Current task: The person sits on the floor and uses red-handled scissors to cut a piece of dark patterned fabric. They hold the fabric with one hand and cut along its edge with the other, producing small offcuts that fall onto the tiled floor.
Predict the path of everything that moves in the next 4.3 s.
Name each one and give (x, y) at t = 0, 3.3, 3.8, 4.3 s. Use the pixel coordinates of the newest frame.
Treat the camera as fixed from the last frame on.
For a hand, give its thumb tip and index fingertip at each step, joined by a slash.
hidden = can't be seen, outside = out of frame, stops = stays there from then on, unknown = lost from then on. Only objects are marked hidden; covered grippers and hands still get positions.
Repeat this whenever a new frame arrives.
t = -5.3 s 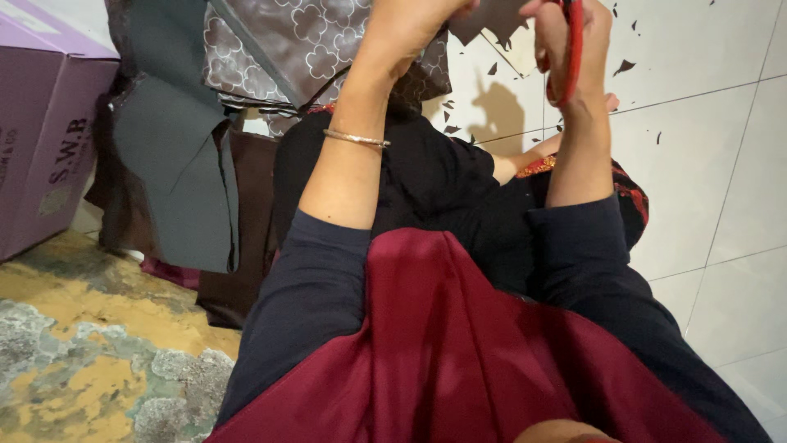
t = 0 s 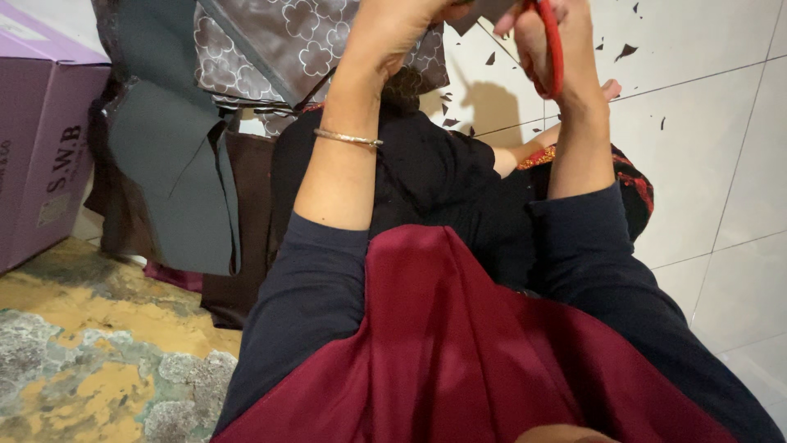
red-handled scissors: (546, 31) (520, 40) (523, 37) (550, 36)
right hand: (521, 18)/(510, 37) (508, 33)/(498, 56) (506, 33)/(498, 55) outside/(509, 18)

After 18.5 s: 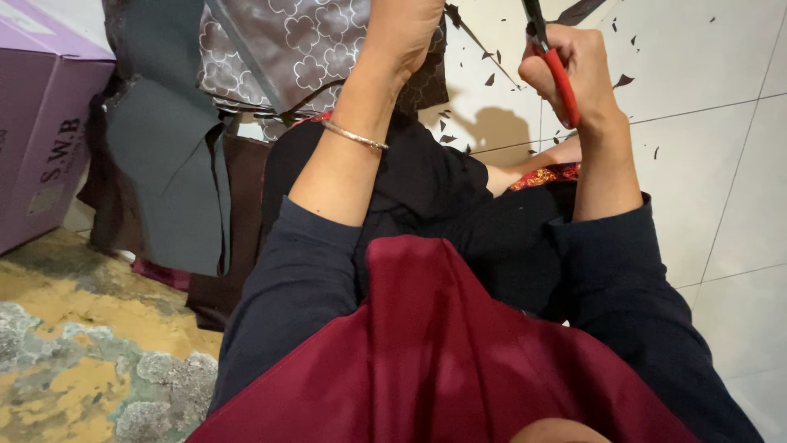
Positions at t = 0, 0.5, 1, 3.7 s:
red-handled scissors: (550, 59) (560, 56) (566, 57) (564, 63)
right hand: (524, 63)/(535, 76) (524, 58)/(544, 64) (537, 71)/(546, 71) (543, 68)/(558, 94)

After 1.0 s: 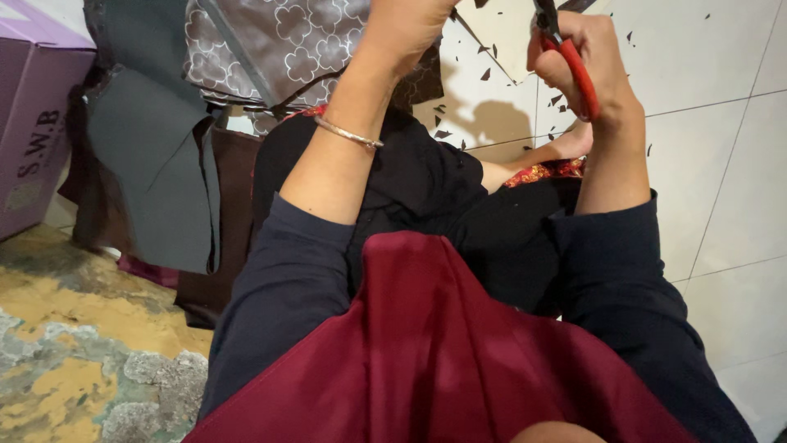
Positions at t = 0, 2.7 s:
right hand: (534, 65)/(542, 66) (540, 63)/(555, 89)

